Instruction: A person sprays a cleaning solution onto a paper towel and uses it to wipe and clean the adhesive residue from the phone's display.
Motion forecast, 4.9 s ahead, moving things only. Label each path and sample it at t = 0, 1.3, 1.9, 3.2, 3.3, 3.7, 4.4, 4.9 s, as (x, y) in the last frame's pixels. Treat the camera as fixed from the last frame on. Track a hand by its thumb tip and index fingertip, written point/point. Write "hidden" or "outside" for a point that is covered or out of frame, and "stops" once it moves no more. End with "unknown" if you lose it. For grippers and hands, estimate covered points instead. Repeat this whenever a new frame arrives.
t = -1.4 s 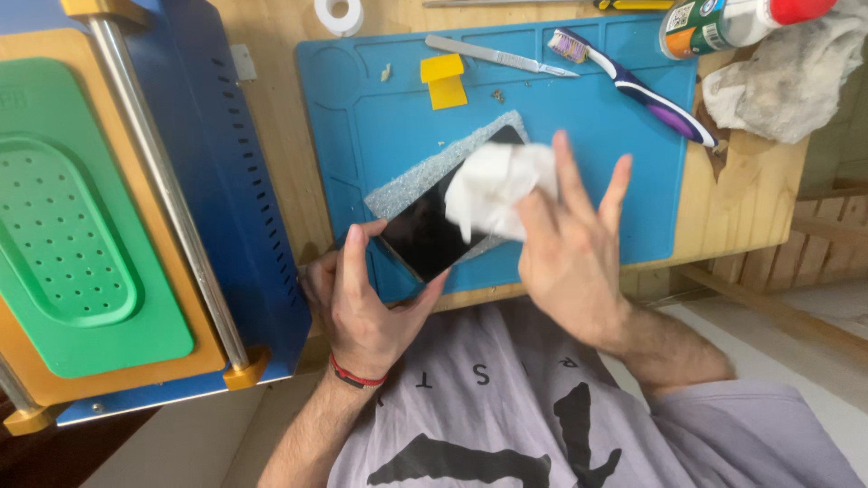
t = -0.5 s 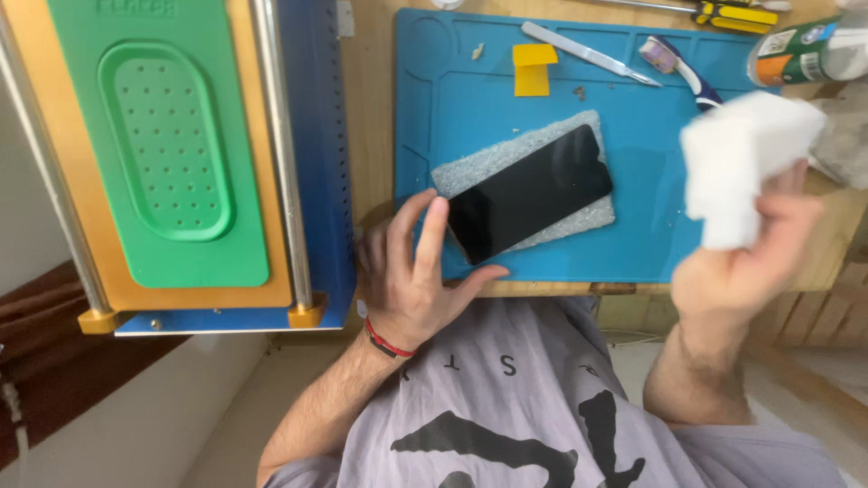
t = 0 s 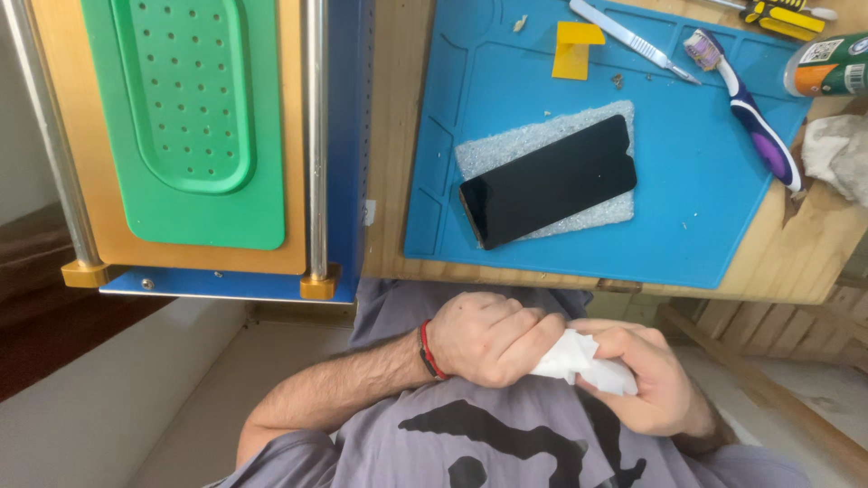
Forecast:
white paper towel: (580, 362) (796, 255) (534, 211) (594, 236) (567, 228) (519, 227) (521, 219) (529, 221)
black smartphone: (548, 182) (630, 207) (563, 164) (568, 175) (564, 174) (551, 165) (548, 160) (547, 157)
left hand: (556, 340)/(556, 319) (561, 245)/(523, 150) (507, 203)/(501, 116) (523, 217)/(484, 112) (524, 216)/(485, 113) (528, 202)/(492, 119) (517, 212)/(493, 118) (512, 212)/(490, 117)
right hand: (581, 380)/(594, 367) (725, 229)/(765, 217) (543, 179)/(536, 199) (570, 232)/(567, 215) (550, 228)/(544, 206) (525, 190)/(532, 206) (528, 182)/(523, 194) (533, 183)/(528, 194)

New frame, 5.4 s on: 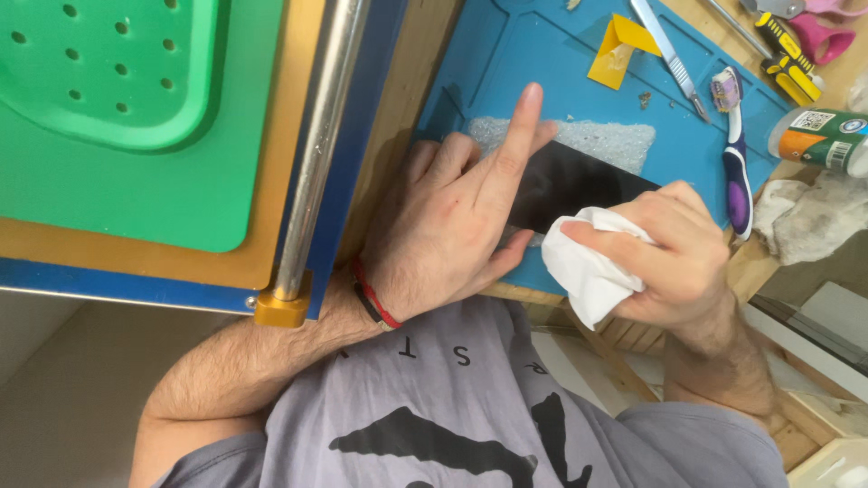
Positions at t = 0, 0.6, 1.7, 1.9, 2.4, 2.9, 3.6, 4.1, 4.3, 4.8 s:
white paper towel: (591, 262) (528, 242) (527, 246) (537, 224) (532, 240) (561, 344) (600, 387) (597, 374) (636, 373) (659, 211)
black smartphone: (583, 194) (573, 175) (571, 172) (568, 163) (571, 168) (588, 199) (588, 199) (588, 199) (588, 199) (570, 200)
left hand: (516, 224)/(534, 102) (518, 211)/(533, 103) (501, 233)/(530, 105) (505, 231)/(531, 108) (502, 233)/(533, 105) (538, 231)/(570, 175) (584, 370)/(577, 371) (570, 366)/(546, 351) (614, 359)/(577, 339) (575, 233)/(609, 122)
right hand: (566, 248)/(566, 224) (549, 206)/(536, 219) (537, 211)/(549, 227) (555, 200)/(548, 212) (559, 211)/(549, 227) (532, 339)/(532, 315) (579, 378)/(562, 353) (613, 402)/(603, 392) (647, 377)/(625, 356) (648, 210)/(645, 188)

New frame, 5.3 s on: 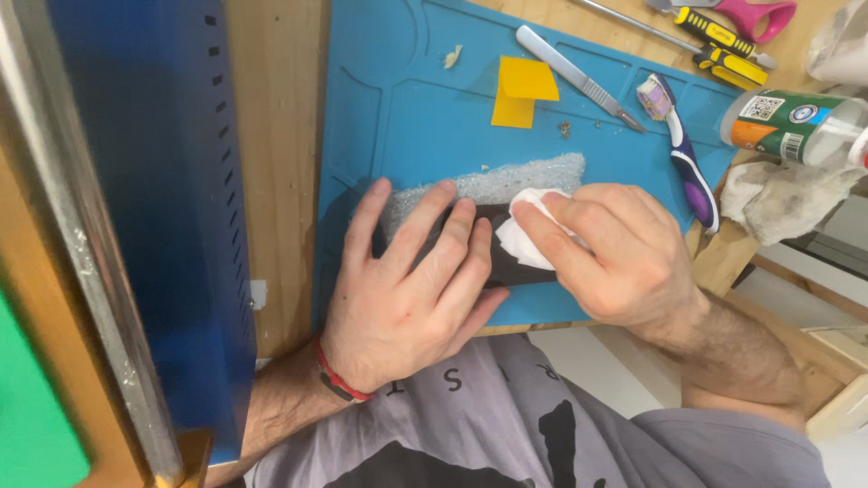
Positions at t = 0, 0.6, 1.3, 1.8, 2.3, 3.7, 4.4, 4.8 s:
white paper towel: (530, 229) (539, 222) (533, 217) (552, 226) (529, 216) (580, 221) (596, 220) (581, 212)
black smartphone: (494, 248) (500, 247) (499, 244) (503, 244) (498, 249) (509, 242) stops
left hand: (503, 278)/(482, 228) (499, 273)/(478, 227) (507, 272)/(475, 232) (507, 275)/(477, 234) (513, 279)/(479, 232) (519, 280)/(482, 236) (520, 283)/(484, 236) (513, 280)/(510, 235)
right hand: (536, 215)/(519, 207) (534, 208)/(525, 210) (540, 205)/(527, 208) (557, 209)/(538, 211) (515, 207)/(523, 214) (586, 208)/(569, 214) (596, 210)/(576, 210) (576, 205)/(568, 212)

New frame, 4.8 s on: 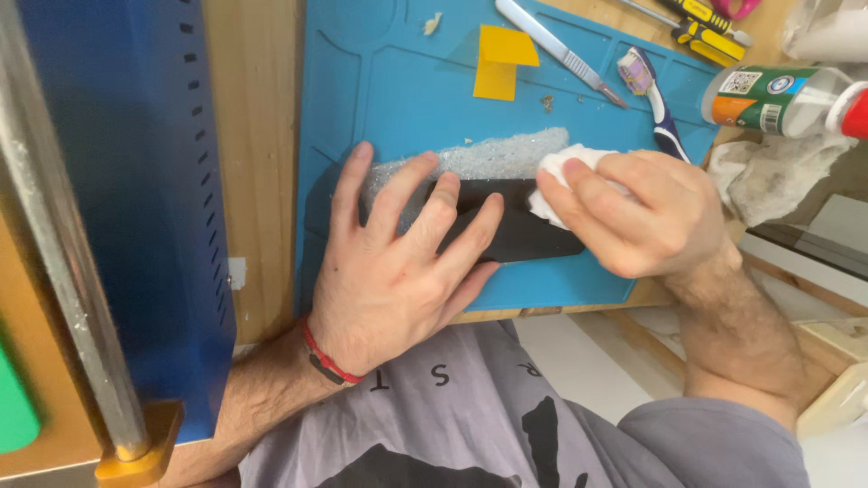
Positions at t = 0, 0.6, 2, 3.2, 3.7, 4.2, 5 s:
white paper towel: (564, 184) (535, 187) (523, 199) (633, 260) (634, 273) (560, 207) (543, 227)
black smartphone: (496, 222) (480, 223) (478, 229) (525, 238) (515, 261) (505, 231) (503, 207)
left hand: (498, 254)/(493, 205) (490, 251)/(483, 203) (483, 263)/(476, 207) (500, 268)/(493, 195) (533, 357)/(461, 250) (532, 332)/(508, 236) (521, 306)/(506, 227)
right hand: (559, 177)/(552, 184) (531, 185)/(526, 186) (514, 190)/(501, 191) (631, 261)/(677, 188) (625, 262)/(642, 246) (554, 177)/(539, 183) (534, 215)/(517, 196)

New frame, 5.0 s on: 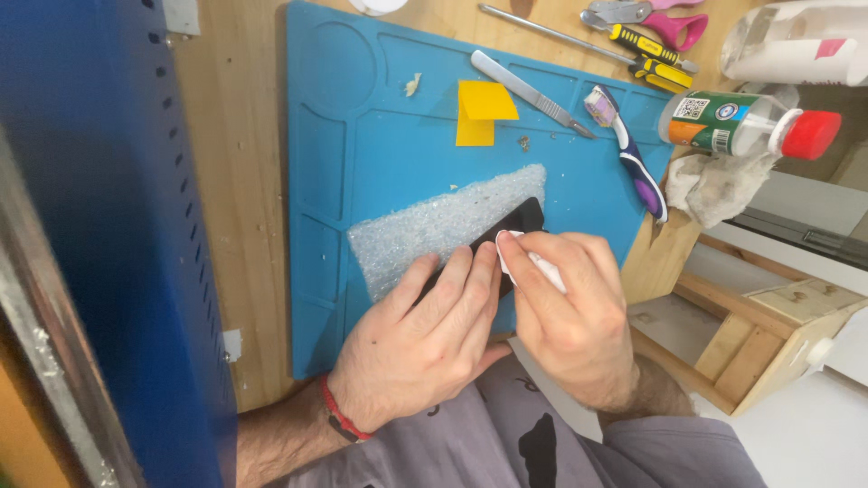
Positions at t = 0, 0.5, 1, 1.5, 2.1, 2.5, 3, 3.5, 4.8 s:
white paper towel: (532, 263) (536, 237) (536, 243) (529, 244) (547, 236) (515, 253) (625, 214) (572, 261) (604, 224)
black smartphone: (491, 244) (486, 251) (485, 252) (480, 256) (490, 262) (475, 273) (510, 279) (509, 286) (488, 300)
left hand: (517, 338)/(496, 264) (517, 340)/(496, 260) (515, 339)/(496, 260) (515, 342)/(493, 264) (524, 347)/(489, 271) (529, 358)/(495, 282) (534, 364)/(506, 276) (514, 372)/(493, 324) (469, 371)/(408, 312)
right hand: (522, 251)/(504, 235) (530, 239)/(506, 220) (539, 244)/(506, 225) (529, 243)/(500, 226) (516, 244)/(507, 229) (494, 265)/(486, 246) (627, 209)/(585, 200) (596, 271)/(569, 259) (587, 193)/(598, 197)

